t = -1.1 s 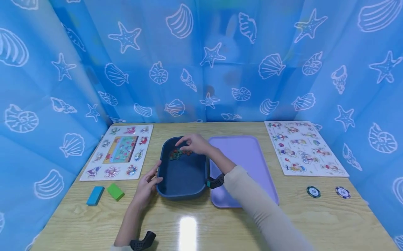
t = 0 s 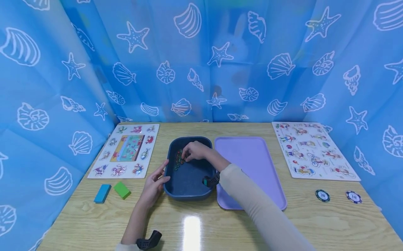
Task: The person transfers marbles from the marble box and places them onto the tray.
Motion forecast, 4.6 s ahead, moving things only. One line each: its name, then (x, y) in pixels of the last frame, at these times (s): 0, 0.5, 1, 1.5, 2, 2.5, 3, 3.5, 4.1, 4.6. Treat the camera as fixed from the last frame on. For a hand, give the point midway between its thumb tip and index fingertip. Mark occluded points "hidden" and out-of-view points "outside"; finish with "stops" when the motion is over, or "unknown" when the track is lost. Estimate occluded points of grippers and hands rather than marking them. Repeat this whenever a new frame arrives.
red glass marble: (184, 159) (194, 145) (239, 150) (251, 153) (268, 157) stops
green glass marble: hidden hidden hidden hidden hidden (179, 167) (180, 166) (226, 145) (243, 152) (269, 162)
right hand: (188, 158) (199, 144) (239, 149) (230, 143) (183, 155) (180, 165) (185, 159) (228, 142) (239, 148) (197, 148)

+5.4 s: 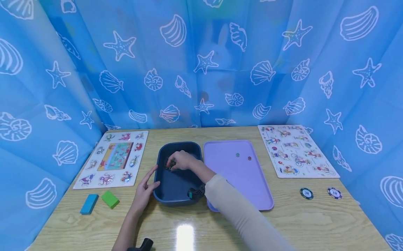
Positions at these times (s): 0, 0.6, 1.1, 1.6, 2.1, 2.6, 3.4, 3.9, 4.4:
green glass marble: (169, 167) (170, 163) (216, 150) (230, 158) (236, 157) (247, 155) stops
red glass marble: hidden hidden hidden hidden hidden hidden (172, 167) (187, 152) (229, 155)
right hand: (173, 167) (176, 160) (218, 148) (232, 155) (199, 149) (175, 154) (178, 164) (191, 149) (228, 153)

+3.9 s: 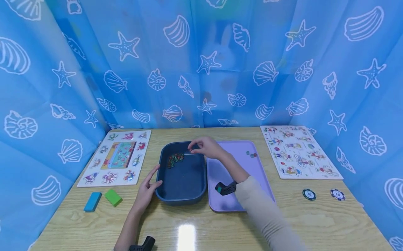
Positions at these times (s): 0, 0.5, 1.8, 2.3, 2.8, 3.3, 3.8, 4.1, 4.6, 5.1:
red glass marble: (190, 151) (231, 155) (246, 161) stops
green glass marble: hidden hidden hidden (171, 168) (193, 152) (227, 160) (238, 164) (250, 169) stops
right hand: (194, 149) (231, 153) (175, 160) (177, 166) (195, 150) (227, 158) (215, 154) (190, 152) (173, 161) (175, 167)

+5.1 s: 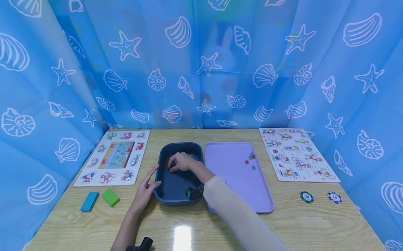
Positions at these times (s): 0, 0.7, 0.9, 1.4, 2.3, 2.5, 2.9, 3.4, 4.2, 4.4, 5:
green glass marble: (169, 169) (215, 150) (226, 159) (233, 165) (241, 161) stops
green glass marble: hidden hidden hidden hidden hidden hidden (179, 161) (178, 160) (228, 157) (231, 158) (236, 160)
right hand: (173, 167) (214, 150) (226, 157) (233, 162) (185, 152) (182, 155) (184, 159) (183, 158) (230, 155) (232, 157) (195, 151)

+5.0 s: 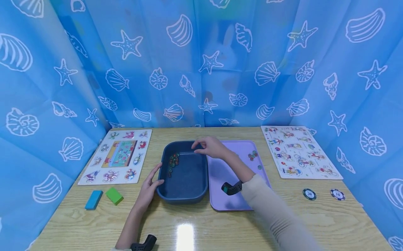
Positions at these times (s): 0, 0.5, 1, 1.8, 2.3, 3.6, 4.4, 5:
green glass marble: (240, 158) (250, 162) stops
red glass marble: hidden hidden (169, 178) (222, 156) (252, 158) stops
green glass marble: hidden hidden hidden hidden hidden (174, 167) (219, 156) (231, 158)
right hand: (197, 149) (173, 173) (173, 177) (224, 154) (222, 152) (179, 165) (219, 154) (220, 153)

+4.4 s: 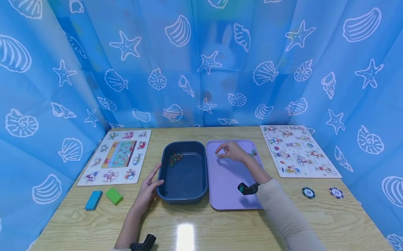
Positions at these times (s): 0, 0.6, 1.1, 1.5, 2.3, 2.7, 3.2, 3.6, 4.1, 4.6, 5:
green glass marble: (217, 155) (230, 157) (247, 159) stops
green glass marble: hidden hidden hidden (171, 162) (179, 157) (209, 150) (230, 160) (237, 159) (246, 158) stops
right hand: (218, 154) (220, 152) (182, 155) (175, 160) (184, 156) (212, 149) (231, 158) (210, 150) (181, 150) (182, 159) (182, 157)

